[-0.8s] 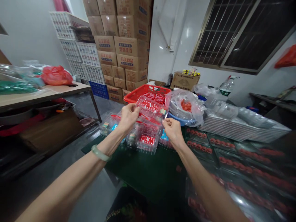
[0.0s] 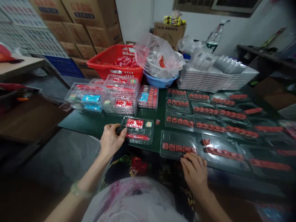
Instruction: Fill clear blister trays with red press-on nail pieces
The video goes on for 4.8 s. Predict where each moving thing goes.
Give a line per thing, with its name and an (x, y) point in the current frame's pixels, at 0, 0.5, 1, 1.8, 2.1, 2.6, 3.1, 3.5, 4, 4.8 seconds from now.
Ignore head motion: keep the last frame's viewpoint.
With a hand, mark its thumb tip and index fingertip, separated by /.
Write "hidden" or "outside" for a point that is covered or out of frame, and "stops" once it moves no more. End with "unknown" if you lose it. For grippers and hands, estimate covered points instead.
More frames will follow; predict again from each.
clear blister tray with red card: (137, 130) (143, 138) stops
clear blister tray with red card: (122, 83) (122, 83) (122, 83) (122, 83) (122, 83) (122, 83) (122, 83) (122, 83) (120, 84) (121, 71)
clear lid with red nail pieces: (179, 147) (179, 148) (102, 138) (140, 128) (145, 134) (142, 138) stops
clear lid with red nail pieces: (179, 121) (179, 121) (179, 121) (179, 121) (179, 121) (180, 121) (171, 119) (117, 119) (75, 122) (57, 112)
left hand: (127, 128)/(122, 125) (157, 176)/(156, 149) (73, 159)/(93, 118) (147, 147)/(143, 110) (155, 150)/(151, 124) (155, 149)/(154, 121) (170, 130)/(168, 124) unknown
right hand: (185, 162)/(181, 160) (182, 170)/(179, 170) (96, 163)/(101, 168) (149, 156)/(145, 151) (156, 161)/(151, 157) (181, 130)/(179, 129) (177, 130)/(176, 132) (124, 137)/(118, 134) (134, 87)/(137, 90) (137, 78)/(136, 82)

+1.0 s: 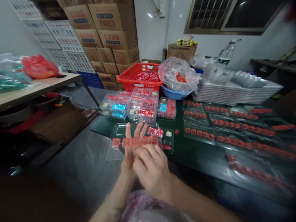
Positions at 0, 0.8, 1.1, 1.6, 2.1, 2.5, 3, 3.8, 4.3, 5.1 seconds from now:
clear blister tray with red card: (145, 96) (145, 96) (145, 96) (145, 96) (145, 96) (145, 96) (143, 96) (147, 85) (197, 127) (191, 133)
clear lid with red nail pieces: (134, 142) (166, 135) (166, 142) (164, 146) stops
clear lid with red nail pieces: (199, 133) (199, 133) (199, 133) (200, 131) (195, 128) (154, 126) (114, 127) (102, 118) (151, 113) (209, 119)
left hand: (125, 155)/(130, 124) (176, 154)/(169, 118) (178, 159)/(172, 132) (179, 157)/(176, 130) (197, 139)/(192, 133) unknown
right hand: (137, 162)/(139, 168) (172, 164)/(168, 159) (179, 171)/(174, 166) (203, 140)/(200, 140) (203, 140)/(201, 142) (160, 141)/(155, 138) (156, 98)/(157, 101) (160, 91)/(158, 94) (215, 130)/(215, 134) (212, 139)/(210, 139)

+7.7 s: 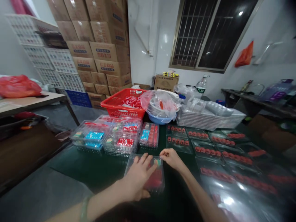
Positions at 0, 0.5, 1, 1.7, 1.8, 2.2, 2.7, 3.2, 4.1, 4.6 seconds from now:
clear blister tray with red card: (127, 126) (127, 126) (127, 127) (146, 171) stops
clear lid with red nail pieces: (178, 142) (178, 142) (178, 142) (178, 142) (178, 142) (179, 142) (177, 145) (175, 158) (151, 149) (148, 166)
left hand: (146, 198)/(158, 164) (131, 146)/(133, 132) unknown
right hand: (162, 156)/(161, 157) (161, 142)/(160, 140) (137, 127)/(138, 131) (161, 180)/(166, 184) (163, 179)/(167, 183) (183, 149)/(182, 150) (183, 152)/(182, 154) (180, 194)/(181, 195) (167, 187)/(165, 176) (166, 189)/(164, 179)

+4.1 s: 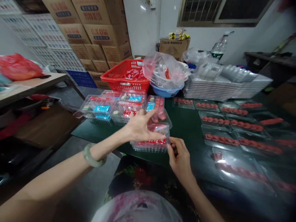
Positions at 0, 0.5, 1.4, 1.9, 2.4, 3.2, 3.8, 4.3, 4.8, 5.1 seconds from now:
clear blister tray with red card: (126, 112) (126, 112) (126, 112) (126, 112) (126, 112) (126, 113) (126, 111) (145, 129) (152, 134) (150, 136)
clear lid with red nail pieces: (155, 117) (153, 133) (152, 134) (152, 134) (152, 134) (152, 134) (152, 134) hidden hidden hidden
clear lid with red nail pieces: (183, 102) (183, 102) (185, 101) (182, 101) (180, 110) (153, 132) (155, 133) (205, 143) (185, 136) (158, 138)
left hand: (162, 136)/(157, 111) (164, 153)/(162, 123) (157, 146)/(166, 122) (155, 152)/(162, 123) (137, 118)/(135, 102) (123, 121)/(133, 101) (125, 122)/(133, 99) (140, 141)/(151, 113) (151, 149)/(156, 120) (131, 134)/(133, 110)
right hand: (170, 147)/(169, 139) (170, 149)/(168, 142) (185, 111)/(186, 107) (184, 108)/(182, 107) (184, 116)/(182, 115) (155, 149)/(152, 154) (156, 149)/(154, 152) (211, 169)/(204, 165) (194, 170)/(186, 164) (163, 177)/(156, 170)

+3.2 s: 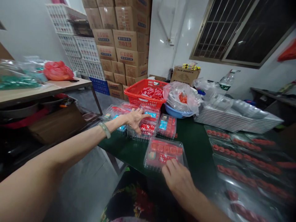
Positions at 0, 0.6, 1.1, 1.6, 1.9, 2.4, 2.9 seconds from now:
clear blister tray with red card: (143, 126) (147, 126) (164, 147) (168, 153) (171, 155) stops
clear lid with red nail pieces: (166, 150) (171, 152) (230, 179) (220, 170) (201, 167) (147, 161) (135, 154)
left hand: (140, 134)/(151, 117) (145, 136)/(155, 116) (159, 158)/(171, 133) (167, 169)/(172, 139) (160, 151)/(159, 128) unknown
right hand: (170, 170)/(166, 175) (172, 170)/(169, 173) (234, 207)/(225, 200) (220, 202)/(209, 194) (192, 201)/(183, 193) (140, 196)/(136, 197) (121, 186)/(121, 191)

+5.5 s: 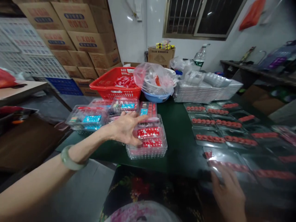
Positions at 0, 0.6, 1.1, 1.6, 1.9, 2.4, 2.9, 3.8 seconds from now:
clear lid with red nail pieces: (228, 165) (240, 169) (239, 177) (254, 180) (246, 178) (99, 163) (105, 168) (145, 139)
right hand: (213, 173)/(215, 164) (222, 185)/(217, 177) (214, 188)/(207, 185) (218, 188)/(212, 186) (199, 197)/(190, 191) (81, 195)/(80, 199) (96, 200)/(98, 203) (160, 122)/(157, 117)

